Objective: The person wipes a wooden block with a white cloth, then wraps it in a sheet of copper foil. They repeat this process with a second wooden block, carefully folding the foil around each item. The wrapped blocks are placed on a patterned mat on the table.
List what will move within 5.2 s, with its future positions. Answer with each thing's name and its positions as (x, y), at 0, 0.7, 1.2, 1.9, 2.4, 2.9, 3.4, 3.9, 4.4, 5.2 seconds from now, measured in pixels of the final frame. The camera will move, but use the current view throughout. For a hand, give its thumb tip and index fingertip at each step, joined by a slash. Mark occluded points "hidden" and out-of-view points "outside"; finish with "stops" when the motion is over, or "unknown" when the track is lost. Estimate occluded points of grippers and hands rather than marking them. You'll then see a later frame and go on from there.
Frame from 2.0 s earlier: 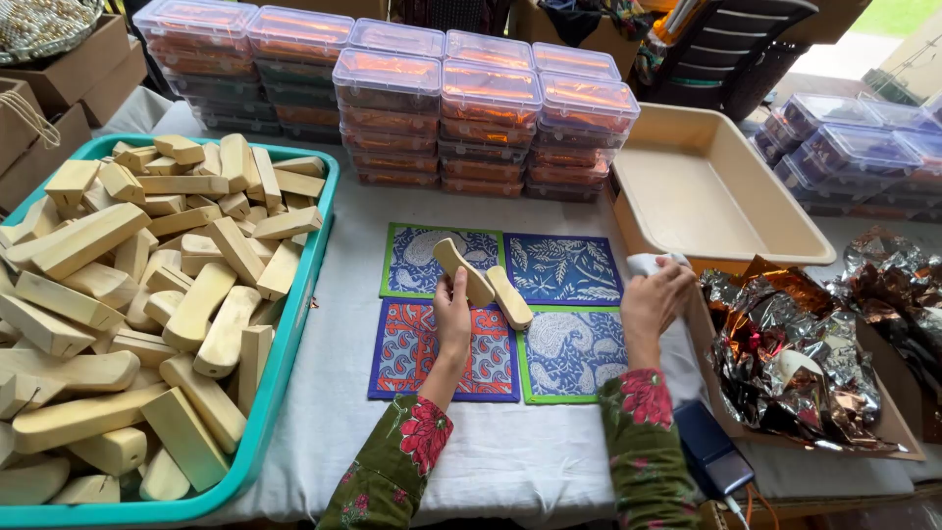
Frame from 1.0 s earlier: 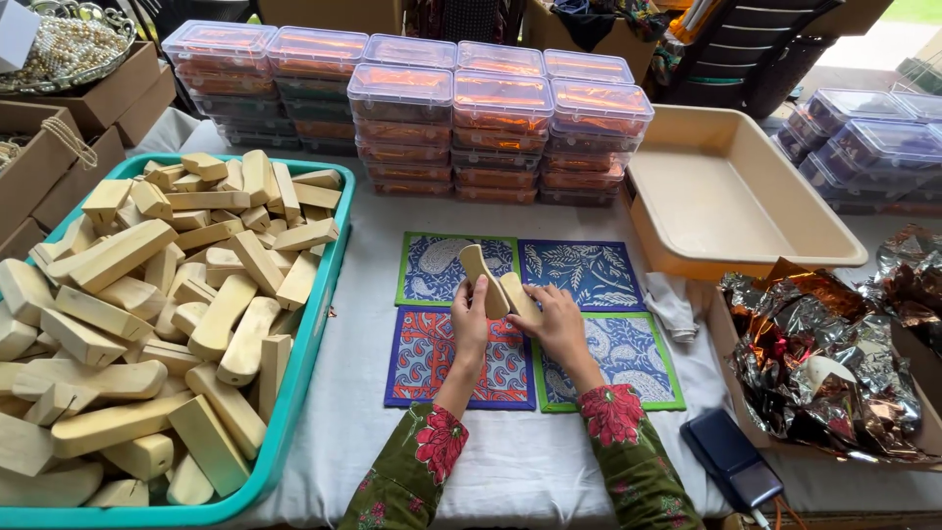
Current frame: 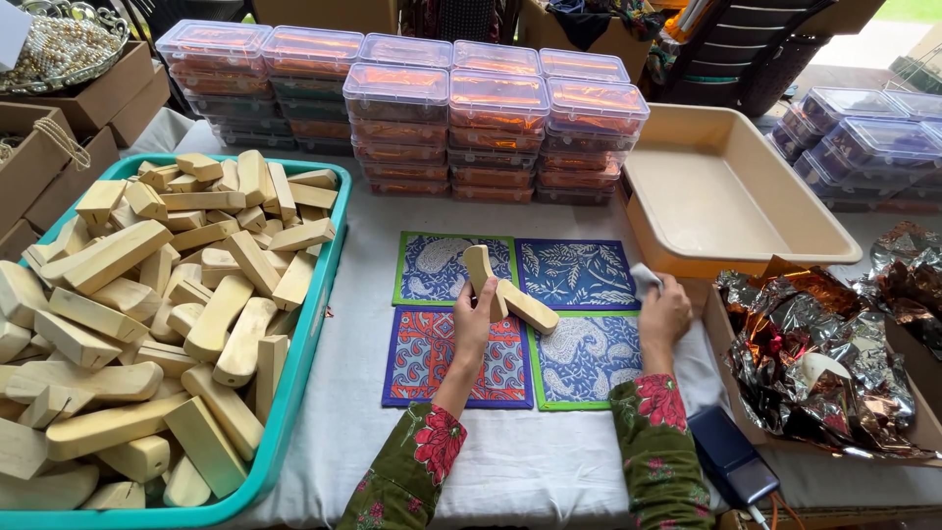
pale wooden block: (484, 281) (525, 298) (568, 300) (552, 293) (548, 289) (527, 307) (564, 295) (554, 289) (552, 297) (527, 295)
white cloth: (649, 281) (530, 271) (569, 267) (558, 271) (558, 268) (549, 285) (572, 275) (561, 273) (563, 279) (561, 283)
left hand: (491, 279)/(493, 277) (543, 315)/(521, 270) (566, 342)/(558, 295) (554, 339)/(529, 269) (553, 332)/(527, 272) (522, 295)/(512, 273) (556, 327)/(553, 302) (558, 323)/(524, 265) (566, 343)/(547, 279) (538, 307)/(504, 274)
right hand: (653, 284)/(656, 277) (550, 275)/(539, 265) (593, 267)/(575, 259) (573, 272)/(556, 265) (563, 275)/(550, 265) (553, 280)/(546, 276) (595, 269)/(579, 265) (573, 273)/(552, 265) (571, 276)/(553, 277) (592, 273)/(569, 269)

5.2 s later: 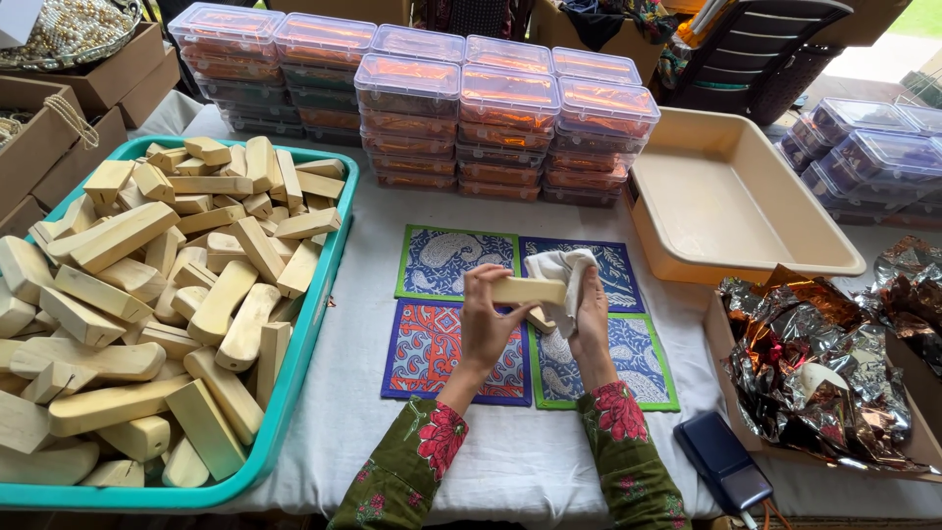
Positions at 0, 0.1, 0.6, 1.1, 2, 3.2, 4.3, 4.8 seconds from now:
pale wooden block: (527, 291) (515, 285) (572, 302) (553, 289) (521, 300) (541, 303) (562, 302) (532, 302)
white cloth: (562, 280) (550, 279) (592, 275) (558, 271) (550, 285) (568, 279) (568, 274) (550, 281)
left hand: (538, 303)/(505, 269) (529, 297)/(493, 268) (556, 321)/(558, 294) (557, 330)/(524, 257) (506, 280)/(494, 270) (540, 320)/(535, 284) (559, 343)/(542, 274) (554, 345)/(539, 269)
right hand: (593, 271)/(570, 266) (580, 274)/(559, 260) (606, 269)/(598, 262) (573, 273)/(552, 266) (556, 279)/(553, 274) (565, 277)/(559, 283) (584, 274)/(559, 271) (549, 280)/(537, 275)

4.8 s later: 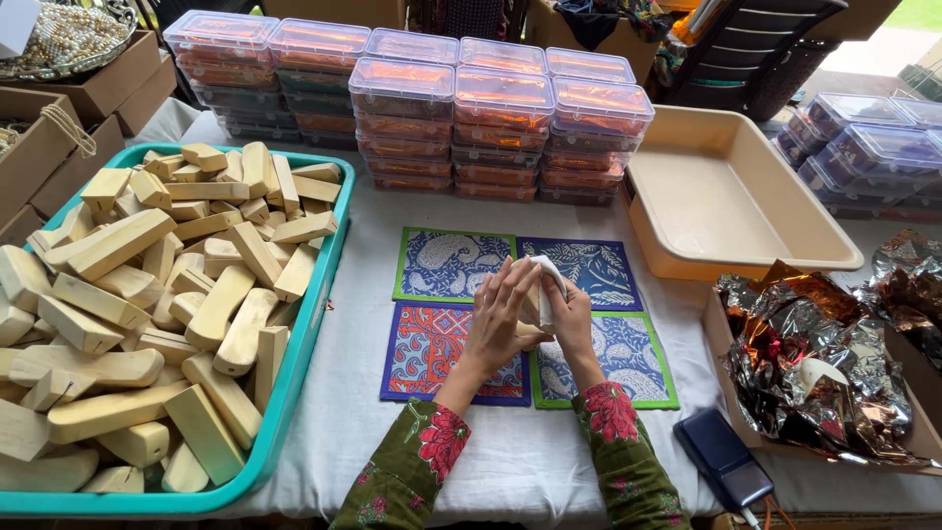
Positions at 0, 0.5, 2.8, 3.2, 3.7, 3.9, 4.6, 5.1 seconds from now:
pale wooden block: (531, 300) (510, 276) (519, 299) (516, 300) (519, 303) (515, 304) (515, 297) (520, 304)
pale wooden block: (527, 333) (527, 333) (514, 310) (511, 311) (512, 313) (508, 314) (513, 315) (516, 315)
white cloth: (548, 280) (648, 272) (668, 309) stops
left hand: (553, 343)/(537, 267) (521, 292)/(500, 262) outside (522, 366)/(554, 354) unknown
right hand: (547, 278)/(536, 274) (652, 285)/(659, 262) (522, 319)/(522, 280) (520, 322)/(526, 287) stops

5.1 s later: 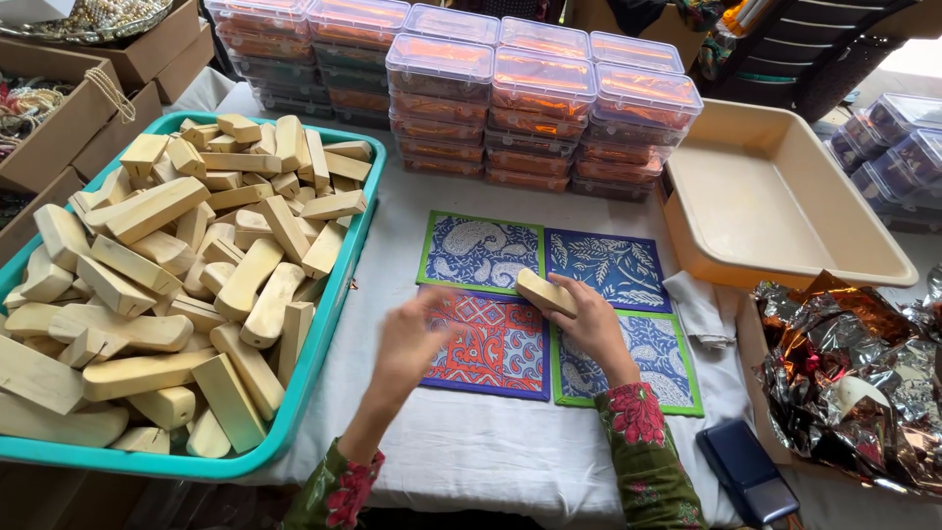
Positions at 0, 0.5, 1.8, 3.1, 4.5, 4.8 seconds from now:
pale wooden block: (546, 291) (547, 292) (572, 297) (579, 284) stops
pale wooden block: (543, 302) (544, 301) (560, 311) stops
copper foil sheet: hidden hidden hidden (834, 296) (878, 273) (811, 196)
left hand: (448, 324)/(453, 286) (477, 286)/(481, 266) (522, 311)/(541, 277) (536, 284)/(529, 260) stops
right hand: (545, 312)/(553, 276) (548, 317)/(548, 276) (567, 321)/(563, 282) (817, 276)/(833, 262) (916, 228)/(915, 221) (830, 152)/(842, 139)

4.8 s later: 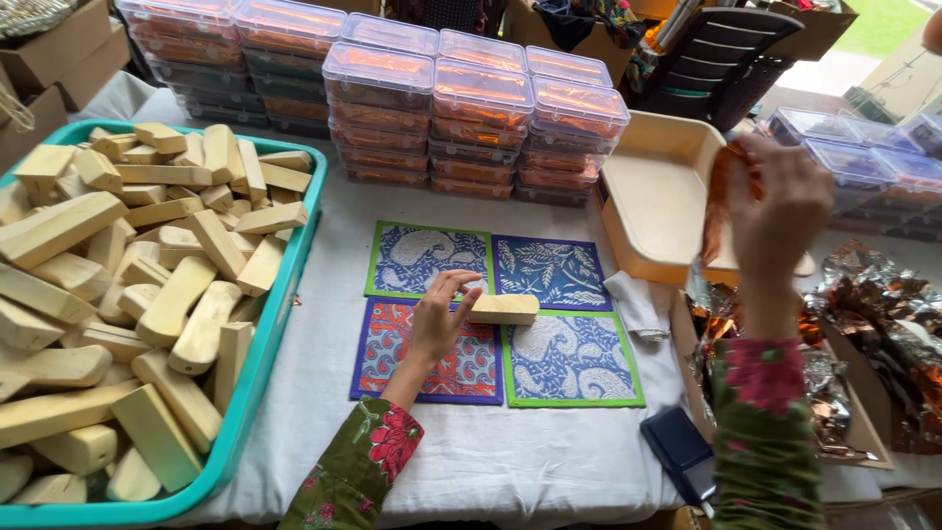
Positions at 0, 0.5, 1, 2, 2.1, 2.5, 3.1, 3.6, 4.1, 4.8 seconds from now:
pale wooden block: (502, 305) (502, 305) (502, 305) (502, 305) (502, 305) (502, 305) (502, 305) (517, 314) (516, 316) (556, 274)
pale wooden block: (500, 318) (500, 318) (500, 318) (500, 318) (500, 318) (500, 318) hidden hidden (523, 321) (553, 283)
copper foil sheet: (724, 199) (525, 242) (495, 272) (507, 254) (506, 237) (518, 260) (475, 277) (473, 274) (464, 270) (491, 283)
left hand: (480, 289)/(478, 275) (489, 293)/(483, 268) (456, 274)/(485, 263) (489, 226)/(487, 213) (487, 220)/(484, 202) (497, 259)/(459, 234) (453, 275)/(412, 246) (476, 297)/(473, 276) (470, 297)/(464, 273) (493, 337)/(487, 290)
right hand: (737, 159)/(746, 146) (514, 229)/(509, 215) (497, 268)/(508, 271) (538, 252)/(536, 240) (532, 258)/(531, 246) (483, 314)/(488, 300) (521, 329)/(539, 258) (525, 332)/(528, 277) (532, 334)/(528, 292) (557, 296)/(571, 268)

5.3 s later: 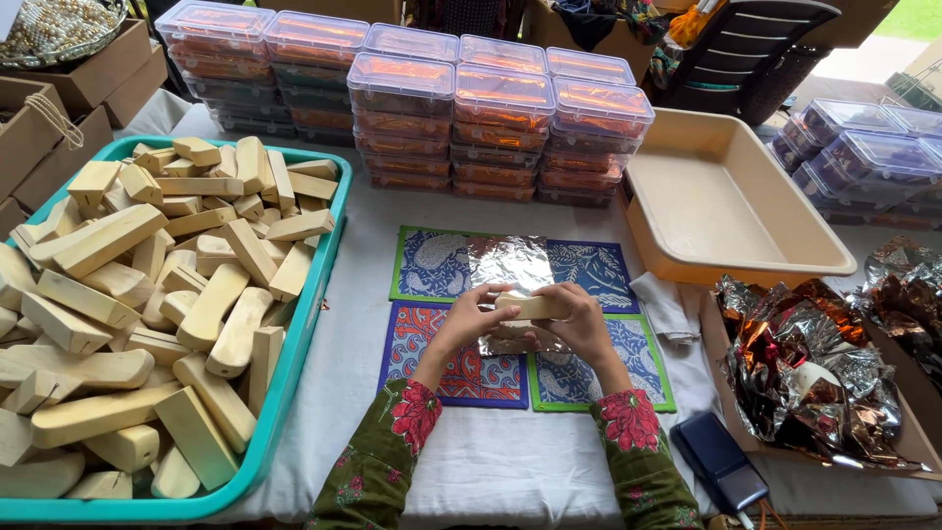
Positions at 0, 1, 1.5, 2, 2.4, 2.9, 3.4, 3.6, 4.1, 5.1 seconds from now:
left hand: (518, 309)/(511, 284) (501, 339)/(504, 301) (500, 338)/(503, 301) (511, 341)/(504, 294) (530, 361)/(523, 345) (527, 336)/(518, 331) (516, 335)/(510, 303) (509, 327)/(505, 309) (513, 322)/(506, 311) (520, 311)/(510, 302)
right hand: (535, 324)/(536, 293) (537, 336)/(538, 293) (541, 337)/(538, 297) (540, 337)/(537, 296) (543, 336)/(540, 296) (534, 351)/(533, 292) (539, 333)/(533, 295) (538, 331)/(533, 294) (544, 326)/(540, 313) (542, 317)/(542, 319)

